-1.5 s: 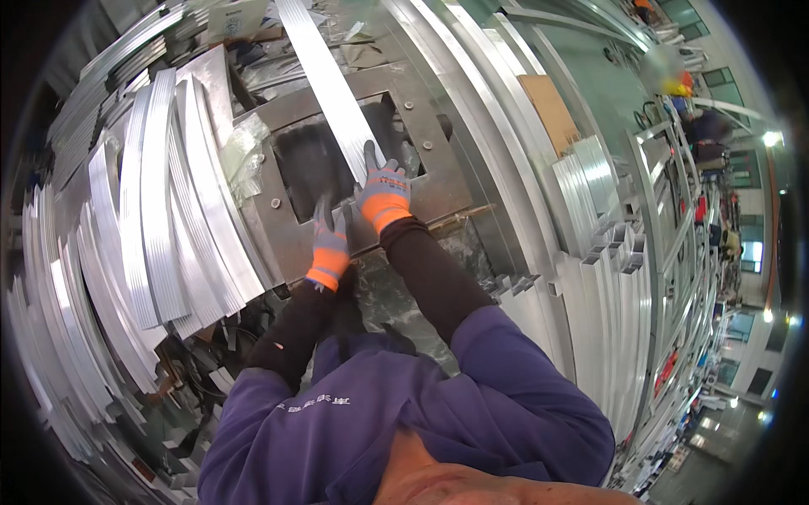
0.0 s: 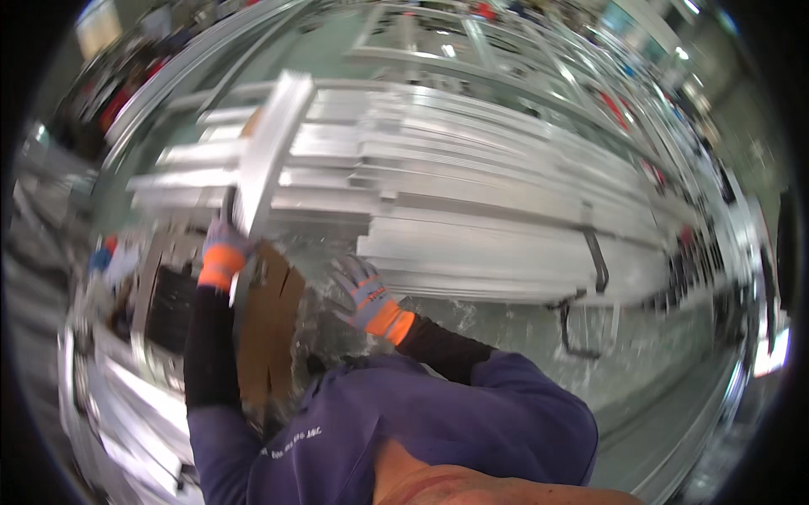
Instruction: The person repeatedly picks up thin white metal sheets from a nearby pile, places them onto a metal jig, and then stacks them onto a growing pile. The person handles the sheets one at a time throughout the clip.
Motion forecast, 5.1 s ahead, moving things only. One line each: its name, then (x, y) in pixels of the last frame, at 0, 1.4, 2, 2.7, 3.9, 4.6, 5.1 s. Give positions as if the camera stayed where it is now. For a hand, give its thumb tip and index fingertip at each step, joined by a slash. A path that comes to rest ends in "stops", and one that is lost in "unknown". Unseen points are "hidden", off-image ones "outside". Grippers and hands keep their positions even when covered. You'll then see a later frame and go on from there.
ribbed silver aluminum profile: (250, 202) (198, 323) (256, 329) (162, 302) (301, 333) (417, 265) (514, 225)
left hand: (257, 236)/(227, 190) (195, 318)/(195, 304) (267, 335)/(264, 317) (169, 319)/(165, 296) (310, 350)/(297, 310) (410, 280)/(405, 248) (499, 212)/(505, 182)
right hand: (333, 307)/(331, 263) (249, 334)/(260, 335) (341, 340)/(356, 342) (234, 328)/(229, 303) (416, 351)/(408, 322) (440, 283)/(450, 282) (539, 220)/(532, 222)

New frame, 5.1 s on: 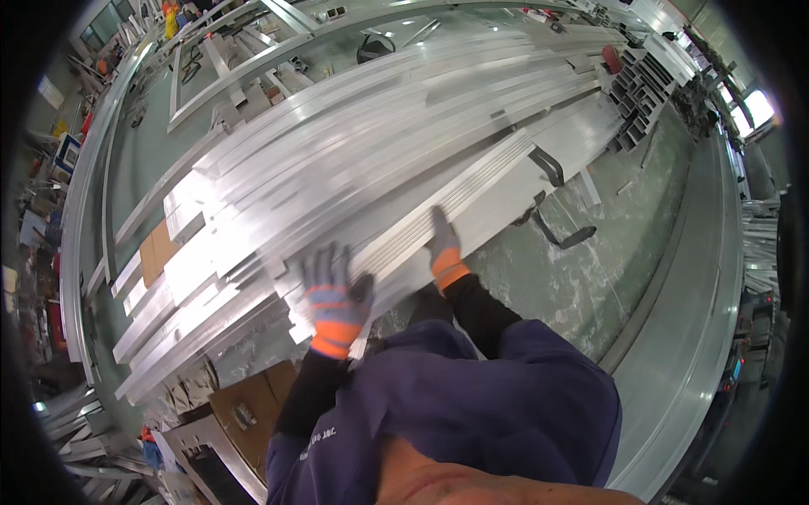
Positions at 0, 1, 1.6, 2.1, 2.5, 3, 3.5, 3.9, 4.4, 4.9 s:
ribbed silver aluminum profile: (411, 232) (496, 82) (472, 77) (470, 74) (476, 70) hidden hidden hidden hidden hidden
ribbed silver aluminum profile: hidden hidden hidden hidden hidden hidden outside outside outside (287, 500)
left hand: (367, 277)/(346, 244) (329, 132)/(333, 138) (318, 134)/(324, 145) (313, 146)/(325, 155) (325, 151)/(331, 158) (305, 374)/(303, 378) (294, 492)/(288, 497) outside outside outside
right hand: (436, 209)/(432, 207) (516, 67)/(511, 79) (463, 78)/(473, 80) (464, 75)/(479, 77) (462, 73)/(474, 78) (398, 289)/(392, 274) (352, 390)/(347, 381) (338, 404)/(334, 387) (347, 409)/(346, 392) outside/(305, 502)

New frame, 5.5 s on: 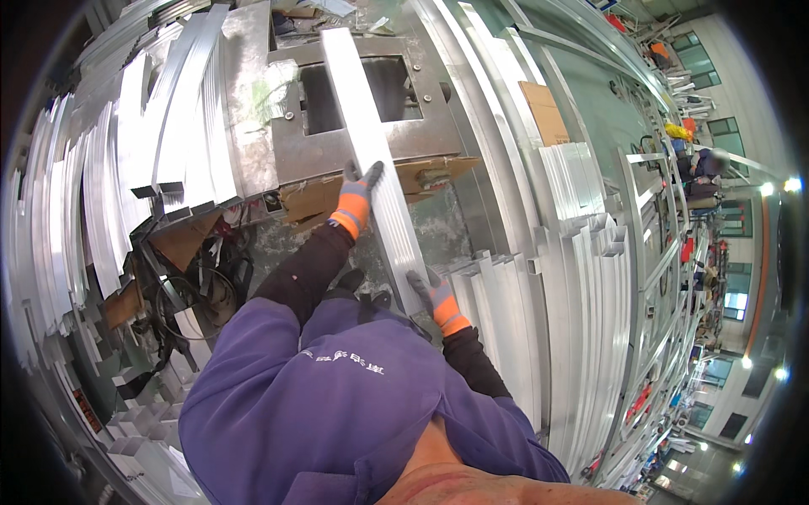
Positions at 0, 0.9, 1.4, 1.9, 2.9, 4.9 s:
ribbed silver aluminum profile: (372, 162) (362, 198) (364, 150) (349, 91) (367, 156) (365, 129)
crumpled pale green plastic film: (271, 95) (271, 95) (271, 95) (270, 81) outside hidden
left hand: (378, 165)/(357, 161) (378, 223)/(358, 212) (300, 154)/(290, 142) (253, 114)/(249, 100) outside (398, 151)/(358, 131)
right hand: (409, 277)/(413, 267) (403, 317)/(399, 311) (393, 276)/(399, 262) (365, 181)/(370, 187) (391, 272)/(398, 278) (389, 250)/(393, 243)

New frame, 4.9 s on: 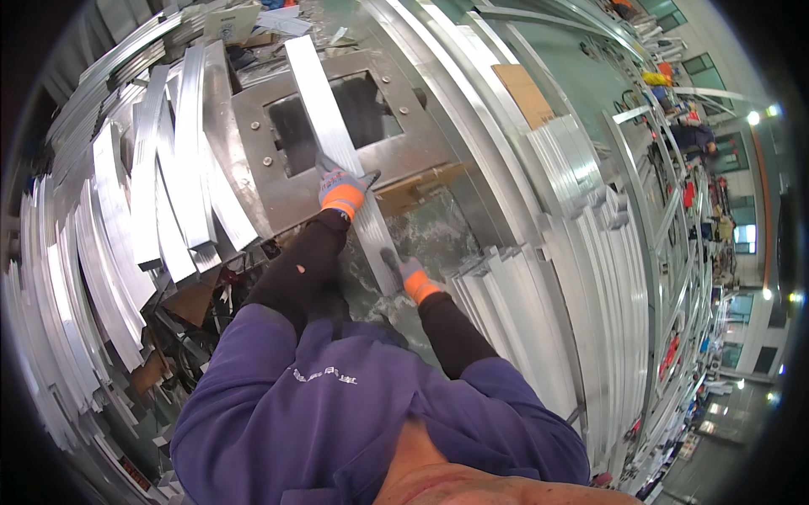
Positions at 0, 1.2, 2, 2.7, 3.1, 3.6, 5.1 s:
ribbed silver aluminum profile: (339, 154) (313, 106) (333, 164) (405, 237) (445, 208) (353, 212) (378, 214)
left hand: (377, 176)/(331, 164) (334, 207)/(333, 195) (342, 135)/(296, 115) (413, 205)/(379, 192) (432, 226)/(445, 186) (341, 205)/(363, 198) (359, 210)/(377, 187)
right hand: (393, 272)/(396, 263) (350, 175)/(358, 196) (367, 247)/(381, 260) (438, 344)/(449, 333) (482, 306)/(519, 281) (391, 296)/(392, 297) (419, 311)/(421, 289)

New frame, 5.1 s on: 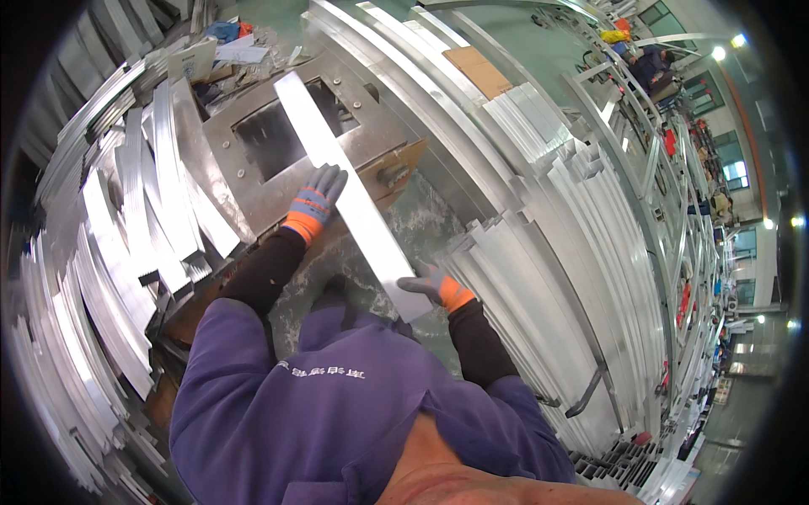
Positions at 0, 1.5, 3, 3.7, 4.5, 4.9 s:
ribbed silver aluminum profile: (349, 196) (398, 249) (604, 229) hidden hidden hidden
ribbed silver aluminum profile: (206, 208) (206, 208) (206, 208) (206, 208) (190, 168) (294, 155)
left hand: (332, 196)/(345, 171) (393, 259)/(404, 238) (381, 324)/(370, 321) (319, 277)/(296, 264) (215, 219)/(215, 212) (341, 242)/(345, 239)
right hand: (402, 283)/(404, 264) (435, 332)/(459, 302) (609, 254)/(622, 248) (568, 256)/(582, 258) (406, 258)/(412, 245) (344, 224)/(338, 239)

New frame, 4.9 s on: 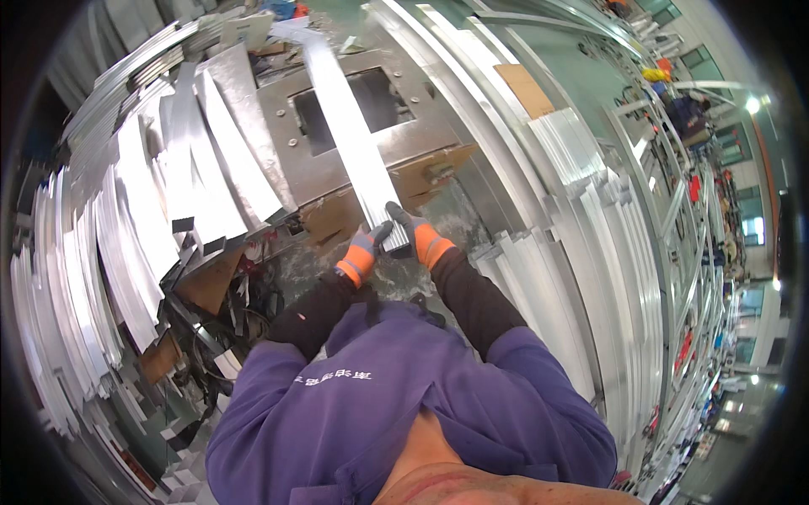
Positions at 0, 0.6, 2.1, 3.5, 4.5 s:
ribbed silver aluminum profile: (350, 133) (425, 210) (359, 75) (406, 147) (377, 114)
left hand: (383, 225)/(385, 223) (405, 221)/(388, 183) (347, 85)/(342, 68) (394, 167)/(385, 146) (383, 105)/(340, 91)
right hand: (389, 207)/(378, 221) (440, 276)/(436, 291) (369, 128)/(366, 153) (454, 230)/(432, 231) (408, 195)/(413, 206)

